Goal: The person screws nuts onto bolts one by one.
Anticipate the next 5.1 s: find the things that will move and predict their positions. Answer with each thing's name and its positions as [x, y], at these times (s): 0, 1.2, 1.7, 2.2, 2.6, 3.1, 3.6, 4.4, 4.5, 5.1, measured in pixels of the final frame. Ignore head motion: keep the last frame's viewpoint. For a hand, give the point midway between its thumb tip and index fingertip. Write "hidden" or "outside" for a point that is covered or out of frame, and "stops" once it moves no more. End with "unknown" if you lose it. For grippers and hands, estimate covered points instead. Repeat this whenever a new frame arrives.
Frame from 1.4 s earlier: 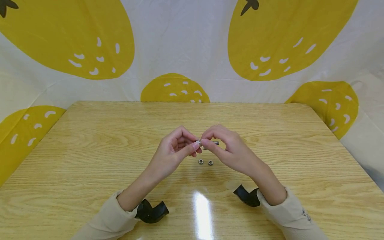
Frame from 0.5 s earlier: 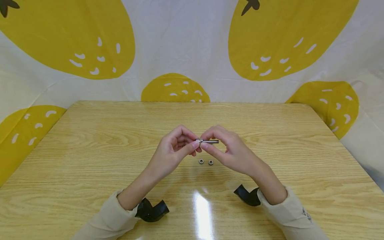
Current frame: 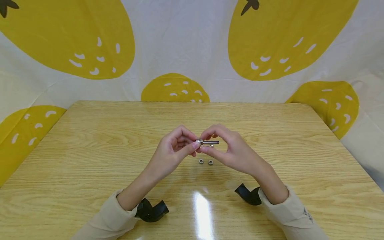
silver socket-head bolt: [208, 142] [208, 144] [200, 141] [192, 151] [191, 154] [191, 155] [195, 149] stops
silver hex nut: [201, 142] [200, 142] [195, 141] [188, 150] [186, 154] [187, 155] [191, 147] stops
silver socket-head bolt: hidden hidden hidden [209, 143] [209, 143] [209, 143] [209, 143] [211, 140] [212, 139] [214, 137]
left hand: [197, 144] [198, 145] [191, 142] [185, 150] [182, 155] [182, 155] [182, 150] [210, 149] [211, 149] [213, 150]
right hand: [200, 147] [200, 147] [206, 139] [212, 142] [214, 147] unknown

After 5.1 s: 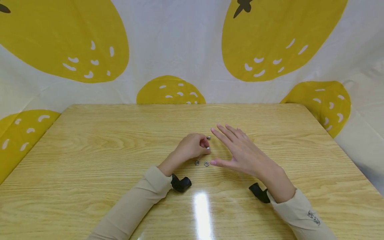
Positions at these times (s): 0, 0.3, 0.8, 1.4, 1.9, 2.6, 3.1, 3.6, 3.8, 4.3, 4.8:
silver socket-head bolt: [208, 148] [207, 148] [205, 143] [193, 138] [188, 135] [192, 139] [191, 138] [196, 141] stops
silver socket-head bolt: [208, 138] [207, 135] [206, 130] [178, 125] stops
silver hex nut: [197, 163] [197, 163] [197, 163] [197, 163] [197, 163] [203, 156] [207, 150] [208, 138] [206, 141] [204, 138] [204, 138]
left hand: [208, 151] [208, 151] [205, 142] [191, 136] [183, 136] [188, 139] [188, 139] [193, 142] stops

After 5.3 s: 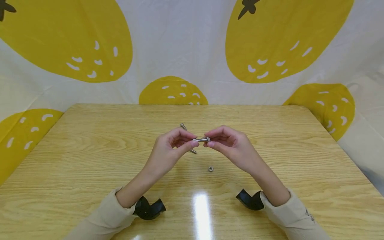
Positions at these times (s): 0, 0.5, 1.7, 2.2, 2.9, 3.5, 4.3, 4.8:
right hand: [207, 142] [206, 145] [207, 141] [207, 145] [207, 145] [207, 147] [208, 147] [207, 151]

